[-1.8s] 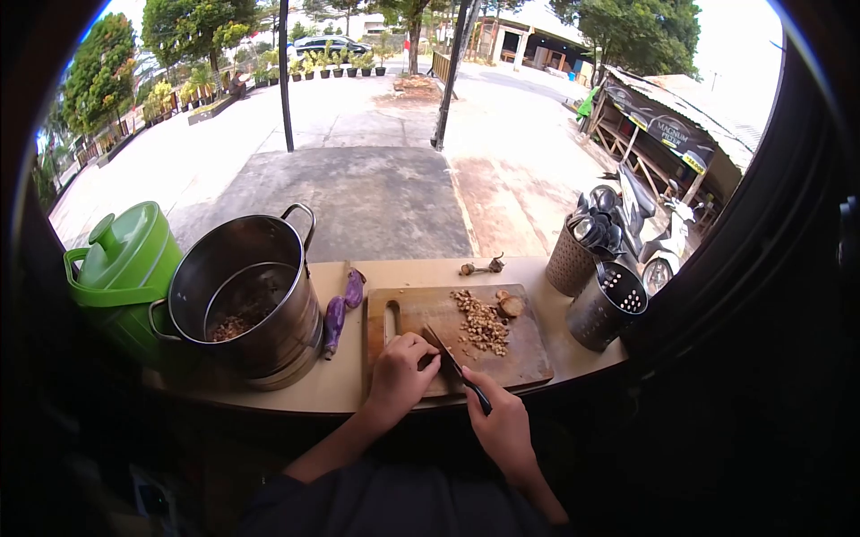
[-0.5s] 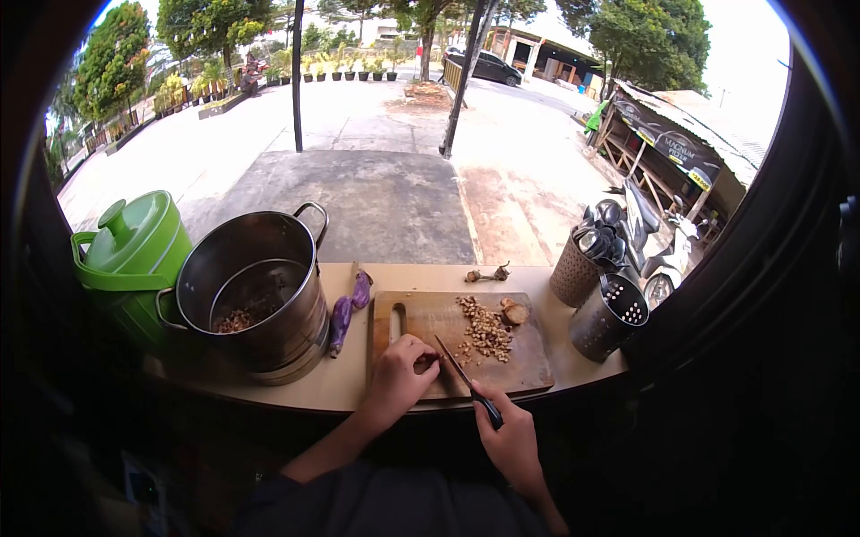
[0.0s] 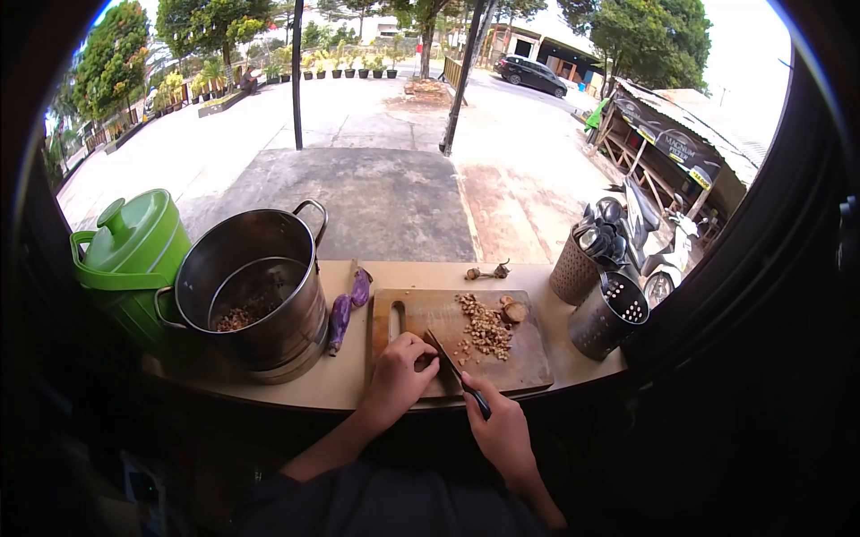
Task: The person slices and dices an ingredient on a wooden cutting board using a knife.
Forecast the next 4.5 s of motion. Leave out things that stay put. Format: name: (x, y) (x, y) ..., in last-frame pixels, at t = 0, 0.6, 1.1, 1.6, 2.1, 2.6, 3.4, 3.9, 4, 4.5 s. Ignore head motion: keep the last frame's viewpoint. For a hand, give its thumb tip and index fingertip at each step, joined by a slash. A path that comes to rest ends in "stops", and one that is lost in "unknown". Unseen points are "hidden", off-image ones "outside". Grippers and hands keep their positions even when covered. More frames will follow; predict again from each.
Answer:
black-handled kitchen knife: (458, 372) (467, 385) (466, 384) (494, 381) (503, 392) (509, 378) (500, 371) (493, 369) (506, 359) (550, 322)
left hand: (436, 360)/(432, 354) (435, 361)/(431, 354) (434, 361)/(432, 355) (455, 357)/(471, 341) (460, 360)/(471, 344) (475, 367)/(479, 352) (460, 365)/(463, 352) (446, 344)/(451, 334) (448, 347)/(451, 338) (498, 320)/(491, 314)
right hand: (468, 398)/(468, 378) (476, 409)/(477, 388) (476, 407)/(477, 389) (501, 402)/(514, 386) (512, 410)/(526, 394) (517, 398)/(521, 391) (507, 393)/(512, 383) (502, 384)/(511, 369) (514, 378)/(521, 367) (552, 342)/(558, 335)

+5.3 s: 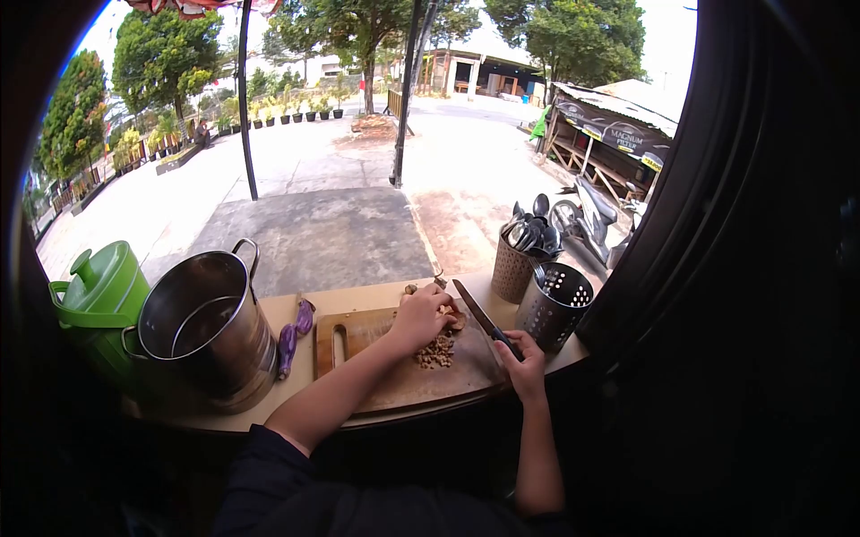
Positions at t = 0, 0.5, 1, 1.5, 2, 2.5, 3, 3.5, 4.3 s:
black-handled kitchen knife: (489, 326) (492, 325) (439, 383) (427, 377) (425, 385) (411, 380) (425, 397) (412, 386) (416, 387)
slice of ginger: (449, 310) (444, 303) (392, 364) stops
left hand: (454, 317)/(449, 310) (440, 308)/(445, 298) (380, 367)/(387, 357) (390, 377)/(386, 360) (390, 375)/(386, 361) (387, 376)/(385, 369) stops
right hand: (497, 341)/(500, 334) (501, 342)/(504, 334) (451, 400)/(451, 379) (442, 395)/(442, 375) (439, 408)/(437, 386) (423, 402)/(420, 382) (440, 425)/(436, 399) (426, 409)/(421, 388) (428, 407)/(424, 383)

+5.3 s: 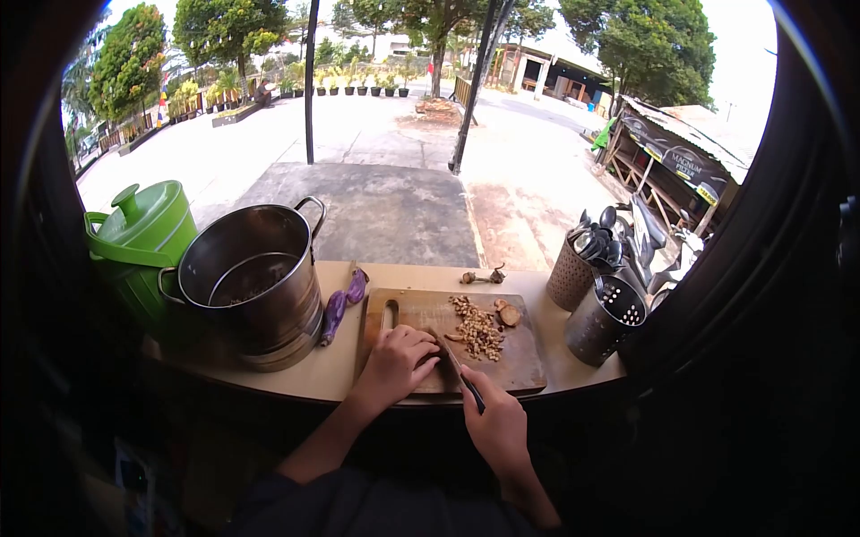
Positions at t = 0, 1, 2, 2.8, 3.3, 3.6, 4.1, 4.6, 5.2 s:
black-handled kitchen knife: (458, 372) (466, 384) (458, 375) (443, 364) (452, 379) (445, 364) (449, 370) (446, 364) (441, 364)
right hand: (464, 391)/(466, 367) (474, 410)/(476, 389) (464, 403)/(467, 379) (447, 382)/(447, 363) (458, 406)/(457, 385) (452, 393)/(452, 370) (455, 393)/(454, 370) (452, 385)/(452, 363) (446, 386)/(446, 363)

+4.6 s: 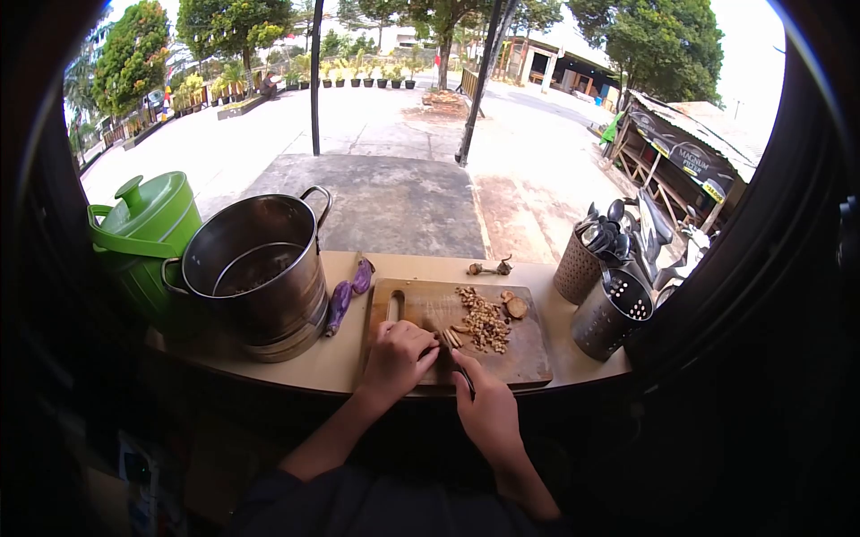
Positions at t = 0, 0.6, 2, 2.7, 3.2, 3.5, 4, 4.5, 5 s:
black-handled kitchen knife: (451, 356) (446, 356) (454, 373) (440, 347) (448, 365) (478, 377) (497, 391) (472, 400) (445, 377)
slice of ginger: (438, 340) (436, 340) (435, 339) (435, 341) (434, 340) (437, 339) (439, 339) (434, 357) (427, 356)
right hand: (458, 377)/(458, 355) (451, 378)/(451, 355) (458, 396)/(458, 368) (447, 369)/(447, 351) (456, 397)/(455, 371) (479, 403)/(482, 375) (503, 423)/(505, 394) (472, 421)/(473, 392) (454, 410)/(452, 382)

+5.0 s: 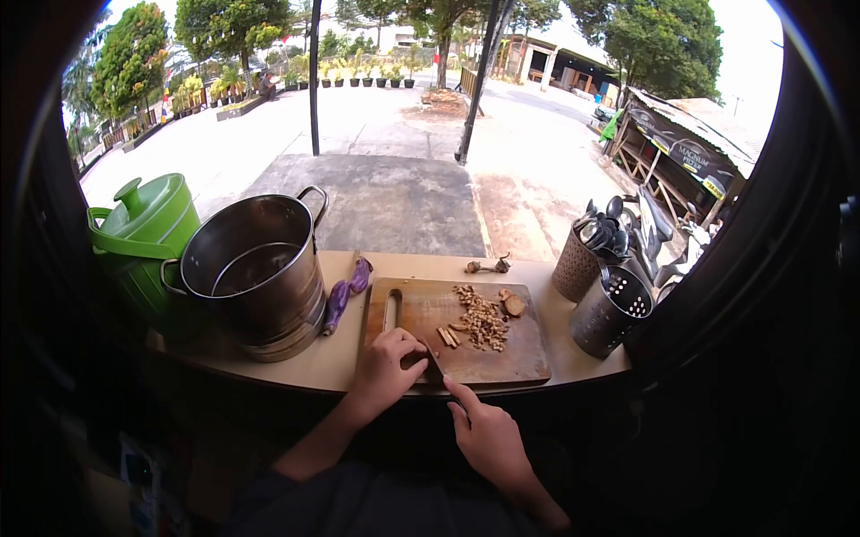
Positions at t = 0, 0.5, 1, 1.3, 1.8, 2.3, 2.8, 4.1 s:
black-handled kitchen knife: (442, 376) (452, 370) (445, 380) (430, 357) (446, 377) (429, 358) (440, 366) (428, 354)
right hand: (451, 409)/(450, 381) (457, 394)/(456, 369) (450, 405)/(448, 377) (441, 387)/(439, 361) (452, 401)/(451, 374) (438, 389)/(436, 362) (446, 391)/(446, 364) (434, 379)/(434, 352)

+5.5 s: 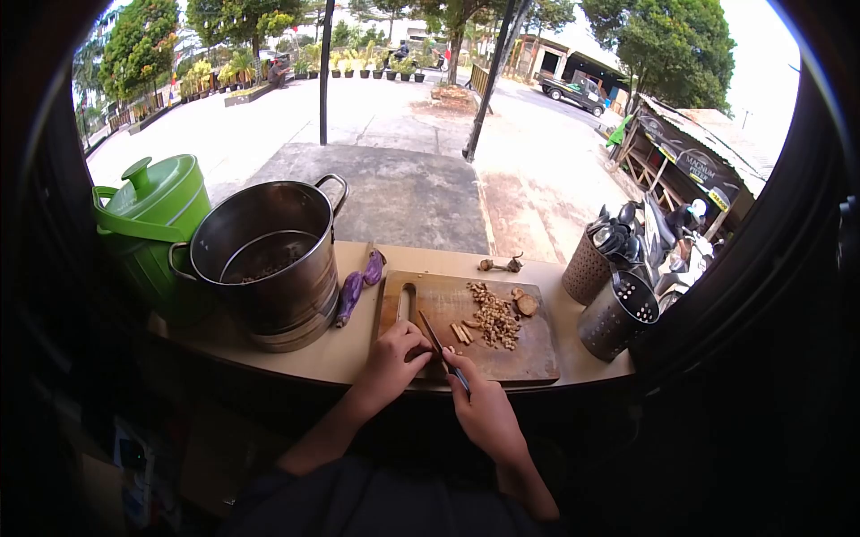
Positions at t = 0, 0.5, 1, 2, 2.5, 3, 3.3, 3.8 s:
black-handled kitchen knife: (443, 354) (446, 355) (444, 356) (444, 355) (444, 355) (435, 347) (442, 354) (462, 354)
right hand: (451, 381)/(449, 357) (454, 377)/(451, 354) (451, 379)/(449, 354) (452, 380)/(449, 352) (451, 380)/(449, 354) (442, 367)/(439, 341) (451, 378)/(448, 354) (466, 373)/(467, 350)

